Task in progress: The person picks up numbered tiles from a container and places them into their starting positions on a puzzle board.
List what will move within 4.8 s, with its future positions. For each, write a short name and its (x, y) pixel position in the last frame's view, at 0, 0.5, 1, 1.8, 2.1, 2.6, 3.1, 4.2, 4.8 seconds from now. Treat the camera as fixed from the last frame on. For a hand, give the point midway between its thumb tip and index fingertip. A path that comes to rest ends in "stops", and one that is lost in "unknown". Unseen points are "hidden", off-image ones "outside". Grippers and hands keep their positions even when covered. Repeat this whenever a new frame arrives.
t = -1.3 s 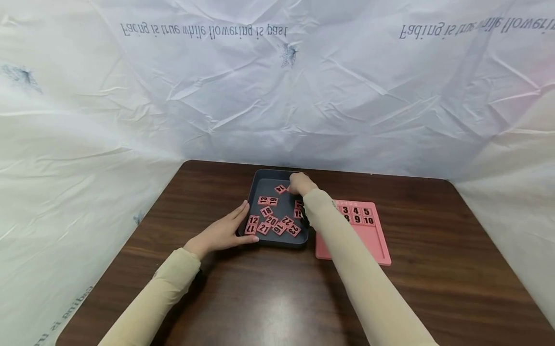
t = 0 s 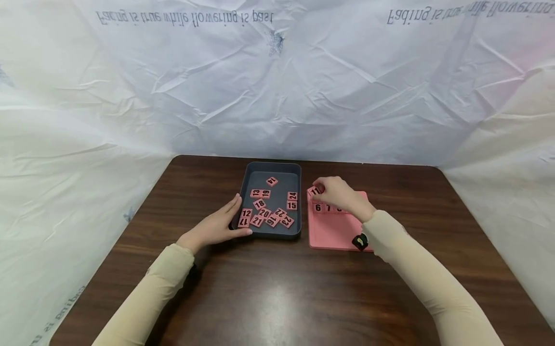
pink number 11 tile: (313, 191) (319, 215) stops
pink number 12 tile: (246, 213) (246, 213) (246, 213) (246, 213) (246, 213) (246, 213) (246, 213) hidden (261, 206)
right hand: (314, 192) (319, 217) (319, 218) (318, 211) (302, 195) (260, 190) (246, 209) (244, 220) (262, 202)

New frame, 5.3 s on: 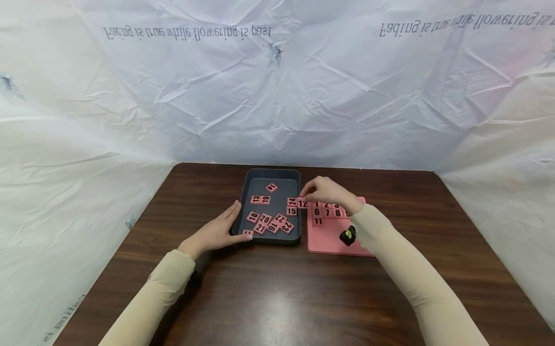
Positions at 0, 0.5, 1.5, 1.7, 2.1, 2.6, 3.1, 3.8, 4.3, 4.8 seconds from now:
pink number 12 tile: (302, 204) (327, 217) (330, 222) stops
right hand: (304, 199) (329, 211) (332, 223) (332, 224) (330, 223) (313, 197) (279, 187) (253, 199) (253, 200) (256, 193)

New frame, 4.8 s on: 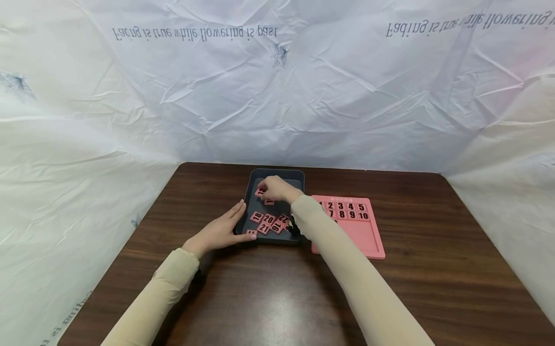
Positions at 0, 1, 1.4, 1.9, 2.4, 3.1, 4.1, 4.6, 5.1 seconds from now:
pink number 13 tile: (261, 191) (333, 187) (346, 202) (346, 221) stops
right hand: (260, 192) (334, 185) (345, 203) (345, 224) (345, 225) (335, 206) (282, 179) (276, 190) (276, 190)

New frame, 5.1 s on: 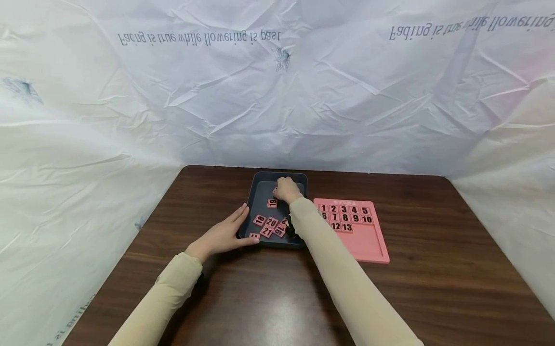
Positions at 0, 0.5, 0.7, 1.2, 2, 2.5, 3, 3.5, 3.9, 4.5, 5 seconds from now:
pink number 14 tile: (276, 191) (281, 177) (290, 172) (322, 177) (359, 214) (363, 230) (362, 228) stops
right hand: (279, 193) (279, 177) (285, 172) (319, 178) (359, 217) (362, 232) (364, 233) (360, 230) (356, 229) (351, 214) (314, 197)

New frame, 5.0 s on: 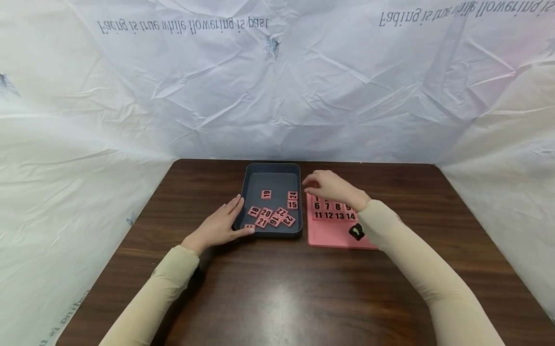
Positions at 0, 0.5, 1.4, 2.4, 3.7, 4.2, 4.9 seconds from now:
pink number 19 tile: (266, 194) (266, 194) (266, 194) (274, 185) stops
pink number 18 tile: (254, 211) (254, 211) (252, 211) (267, 195) stops
right hand: (306, 188) (275, 193) (248, 222) (270, 188) (278, 182) (293, 196) (288, 201)

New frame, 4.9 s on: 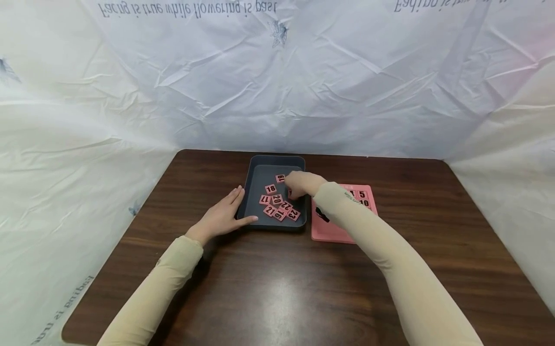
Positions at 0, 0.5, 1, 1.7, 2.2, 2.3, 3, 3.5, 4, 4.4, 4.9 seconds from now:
pink number 15 tile: (292, 194) (315, 176) (367, 196) (368, 210) stops
pink number 16 tile: (279, 214) (279, 214) (279, 214) (279, 214) (279, 214) (279, 214) (279, 214) (279, 214) (278, 216) (275, 209) (272, 206)
right hand: (293, 195) (314, 179) (368, 197) (369, 212) (368, 212) (367, 212) (318, 185) (279, 208) (276, 220) (270, 215) (272, 210)

